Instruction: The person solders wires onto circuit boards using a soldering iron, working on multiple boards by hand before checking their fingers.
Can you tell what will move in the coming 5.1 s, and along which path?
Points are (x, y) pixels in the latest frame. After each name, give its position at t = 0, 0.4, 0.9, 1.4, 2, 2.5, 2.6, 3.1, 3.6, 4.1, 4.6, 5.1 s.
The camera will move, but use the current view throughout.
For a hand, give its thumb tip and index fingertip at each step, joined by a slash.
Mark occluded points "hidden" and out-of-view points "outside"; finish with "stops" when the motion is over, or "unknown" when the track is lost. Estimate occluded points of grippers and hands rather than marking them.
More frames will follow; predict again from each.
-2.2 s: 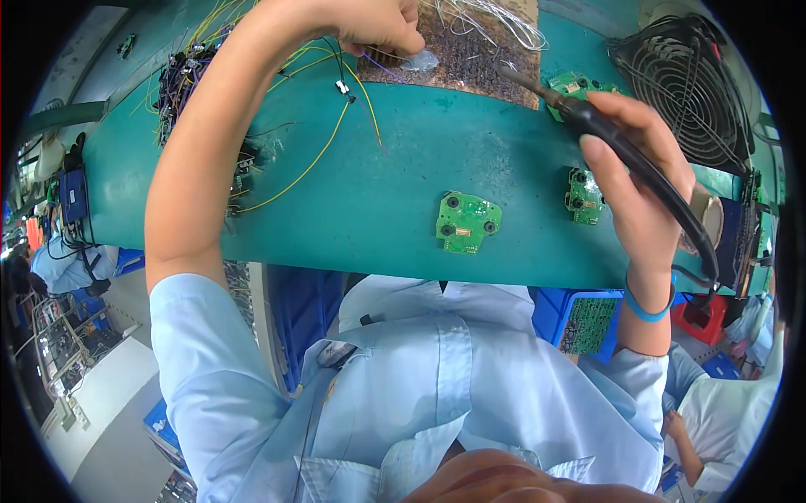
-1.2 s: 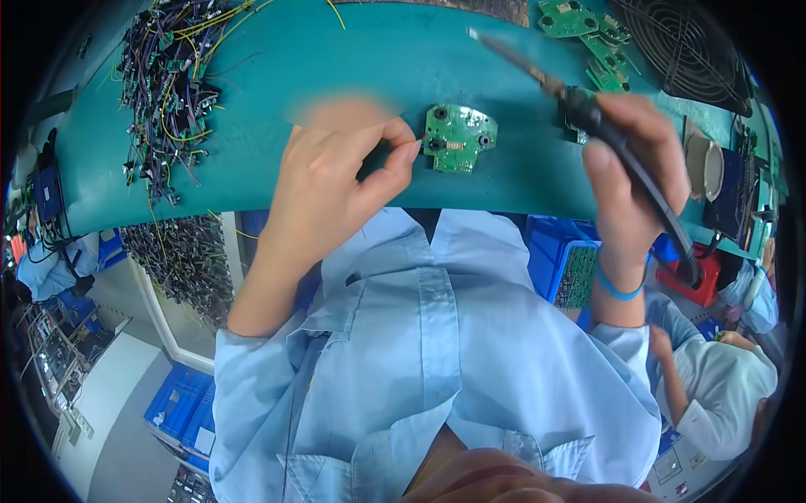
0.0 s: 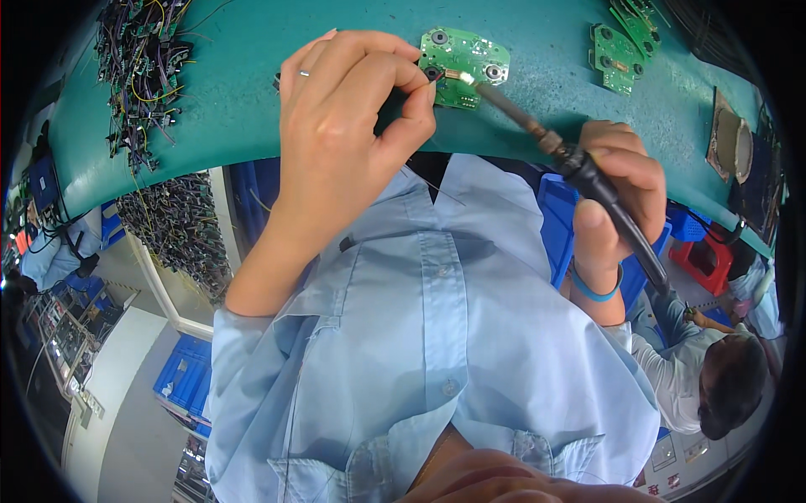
black soldering iron: (592, 181) (583, 56) (519, 18) (594, 48) (598, 167) (583, 163) (602, 161) (517, 78) (536, 55) (636, 113) (607, 190) (588, 176)
green circuit board: (462, 67) (478, 58) (469, 37) (474, 49) (460, 64) (460, 76) (460, 78) (484, 63) (478, 29) (478, 34) (480, 49) (479, 51)
small module with coloured wires: (278, 83) (285, 54) (285, 45) (301, 51) (295, 68) (303, 73) (304, 74) (331, 95) (360, 117) (389, 142) stops
left hand: (399, 91)/(398, 91) (404, 78)/(402, 74) (409, 52)/(400, 47) (419, 82)/(421, 81) (419, 104)/(416, 101) (418, 106)/(412, 104) (419, 104)/(412, 101) (418, 80)/(432, 75) (413, 61)/(433, 58) (394, 64)/(412, 57) stops
right hand: (563, 200)/(584, 150) (525, 71)/outside (481, 53)/outside (531, 64)/outside (566, 195)/(581, 136) (552, 191)/(566, 130) (572, 190)/(591, 123) (497, 100)/(515, 18) (499, 83)/(489, 2) (596, 155)/(635, 71) (576, 209)/(601, 161) (559, 195)/(579, 148)

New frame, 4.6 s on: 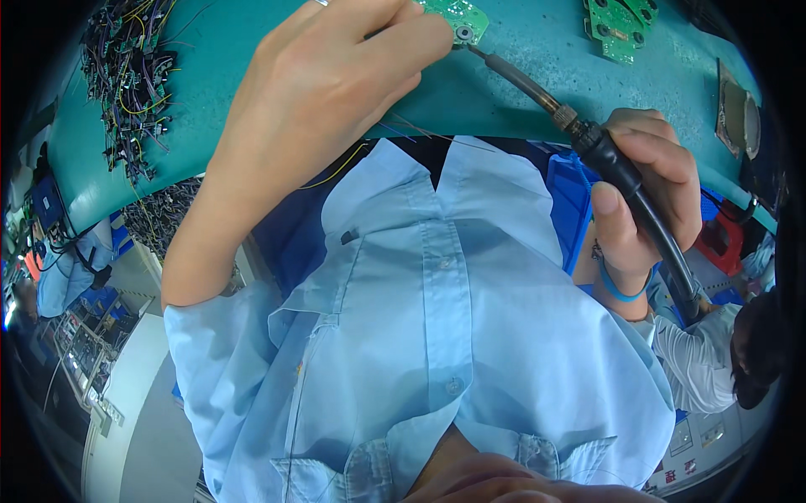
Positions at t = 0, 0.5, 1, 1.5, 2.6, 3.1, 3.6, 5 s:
black soldering iron: (613, 166) (592, 152) (639, 105) (542, 22) (616, 46) (622, 111) (599, 108) (670, 97)
green circuit board: (455, 18) (455, 19) (455, 17) (453, 13) (440, 37) (419, 53) (419, 55) hidden
small module with coloured wires: (375, 132) (375, 132) (376, 130) (381, 142) (376, 125) (354, 137) (354, 139) hidden
left hand: (376, 48)/(395, 39) (376, 53)/(394, 44) (385, 54)/(402, 43) (396, 71)/(415, 63) (370, 24)/(368, 16) (342, 34)/(339, 25) (343, 37)/(342, 28) (93, 407)/(208, 315)
right hand: (581, 188)/(605, 133) (561, 174)/(580, 121) (616, 133)/(642, 73) (509, 34)/outside (572, 93)/outside (597, 142)/(606, 85) (564, 134)/(579, 78) (638, 108)/(658, 77)

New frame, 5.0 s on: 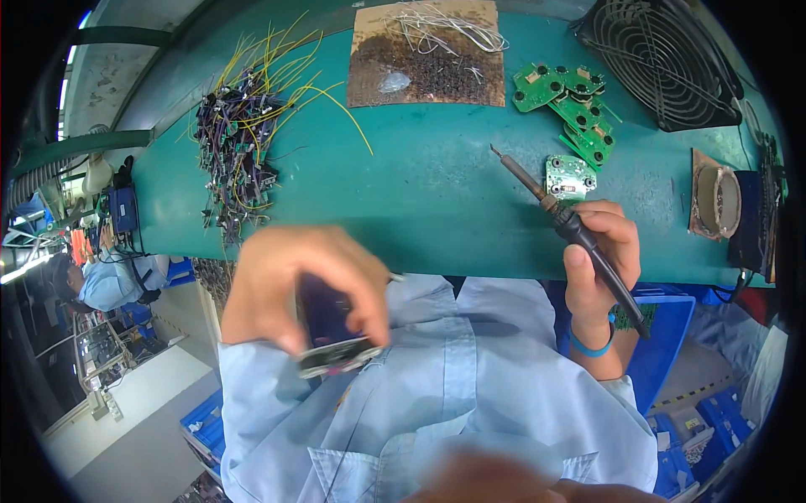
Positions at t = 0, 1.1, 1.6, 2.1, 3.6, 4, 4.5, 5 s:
black soldering iron: (581, 238) (631, 258) (644, 238) (596, 186) (582, 176) (518, 167) (526, 171) (530, 184)
green circuit board: (538, 87) (538, 87) (521, 92) (447, 178) stops
small module with coloured wires: hidden hidden hidden hidden (421, 163) (457, 212) (466, 218) (478, 242)
left hand: (296, 354)/(368, 330) (435, 41)/outside (497, 105)/(503, 61) (306, 154)/(297, 154) (382, 167)/(409, 162) (433, 197)/(459, 197) (444, 197)/(474, 199) (442, 185)/(451, 179)
right hand: (555, 252)/(576, 225) (601, 265)/(625, 243) (626, 253)/(640, 234) (586, 217)/(601, 194) (553, 206)/(565, 156) (459, 215)/(455, 154) (459, 216)/(467, 141) (474, 231)/(491, 168)

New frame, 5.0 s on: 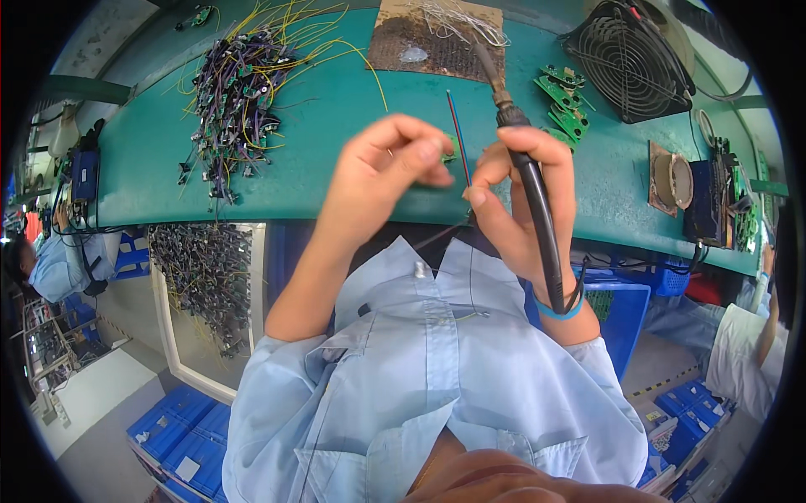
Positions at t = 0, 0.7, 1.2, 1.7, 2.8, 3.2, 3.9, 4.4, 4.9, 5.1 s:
black soldering iron: (520, 145) (551, 131) (541, 131) (562, 133) (547, 157) (541, 152) (551, 101) (547, 87) (547, 240) (535, 240)
green circuit board: (447, 148) (447, 148) (447, 148) (447, 148) (447, 148) (447, 148) (449, 174) (455, 172) (448, 167) (447, 167)
small module with coloured wires: (471, 201) (471, 160) (477, 172) (396, 116) (324, 108) (308, 150) (326, 162) (328, 164) (317, 169) (316, 173)
left hand: (430, 152)/(437, 150) (448, 172)/(445, 174) (455, 182)/(450, 186) (373, 116)/(375, 122) (387, 63)/(372, 68) (378, 97)/(368, 99) (402, 188)/(399, 186) (407, 191)/(405, 188) (403, 188)/(396, 188) (402, 185)/(395, 187)
right hand: (463, 194)/(485, 128) (481, 179)/(520, 105) (473, 185)/(509, 102) (500, 171)/(534, 106) (495, 196)/(520, 146) (511, 180)/(516, 139) (524, 110)/(531, 75) (519, 103)/(515, 75) (529, 252)/(542, 216) (519, 255)/(530, 221)

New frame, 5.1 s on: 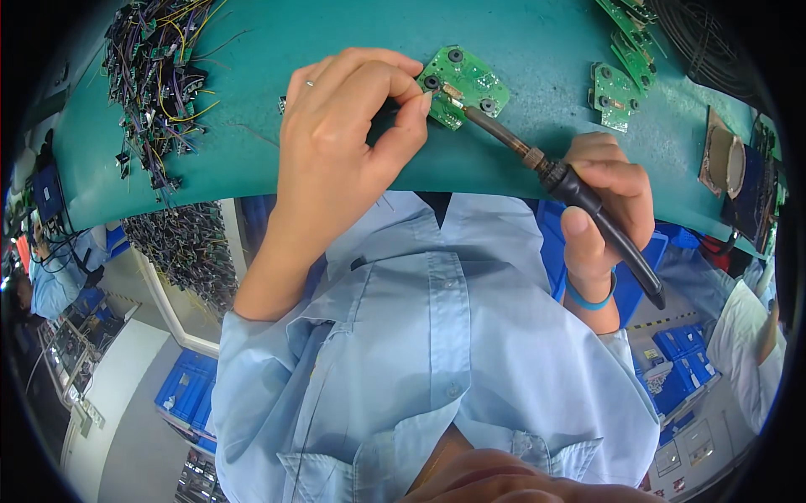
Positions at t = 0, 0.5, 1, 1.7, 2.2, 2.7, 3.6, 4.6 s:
black soldering iron: (576, 192) (565, 183) (543, 82) (546, 94) (601, 193) (578, 193) (513, 104) (524, 90)
small module with coloured wires: (285, 106) (281, 104) (294, 96) (307, 121) (302, 122) (300, 127) hidden (382, 190)
left hand: (401, 108)/(392, 112) (400, 107)/(390, 111) (412, 108)/(403, 110) (422, 125)/(420, 128) (412, 125)/(412, 128) (410, 122)/(410, 122) (410, 121)/(419, 111) (423, 94)/(452, 85)
right hand: (554, 209)/(569, 166) (544, 199)/(560, 157) (496, 89)/(503, 23) (490, 105)/(506, 17) (568, 220)/(586, 151) (547, 217)/(565, 167) (486, 119)/(500, 45) (472, 116)/(481, 32)

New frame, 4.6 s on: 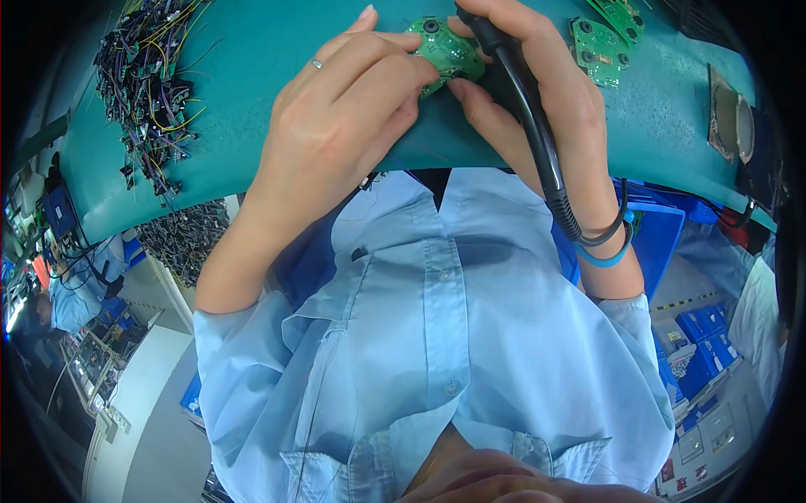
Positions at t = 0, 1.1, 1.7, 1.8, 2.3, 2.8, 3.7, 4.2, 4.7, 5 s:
black soldering iron: (506, 60) outside (617, 135) (609, 164) (580, 185) (572, 176) (512, 51) (494, 47) (556, 90) (582, 163)
green circuit board: (445, 54) (460, 58) (448, 51) (448, 51) (446, 56) (449, 56) (453, 65) (446, 70) (439, 91) (424, 101)
small module with coloured wires: (369, 180) (391, 179) (375, 176) (374, 175) (371, 182) (373, 182) (377, 185) (378, 189) (352, 168) (312, 175)
left hand: (401, 78)/(428, 64) (412, 100)/(426, 89) (389, 84)/(413, 75) (392, 78)/(419, 68) (375, 86)/(404, 72) (374, 92)/(402, 76) (405, 102)/(433, 84) (401, 135)/(410, 126) (381, 97)/(373, 94) (357, 98)/(348, 96)
right hand: (457, 94)/(449, 5) outside (592, 142)/(606, 91) (585, 177)/(598, 129) (553, 209)/(573, 161) (544, 199)/(562, 152) (466, 80)/outside (455, 72)/outside (511, 124)/(510, 45) (555, 196)/(571, 121)

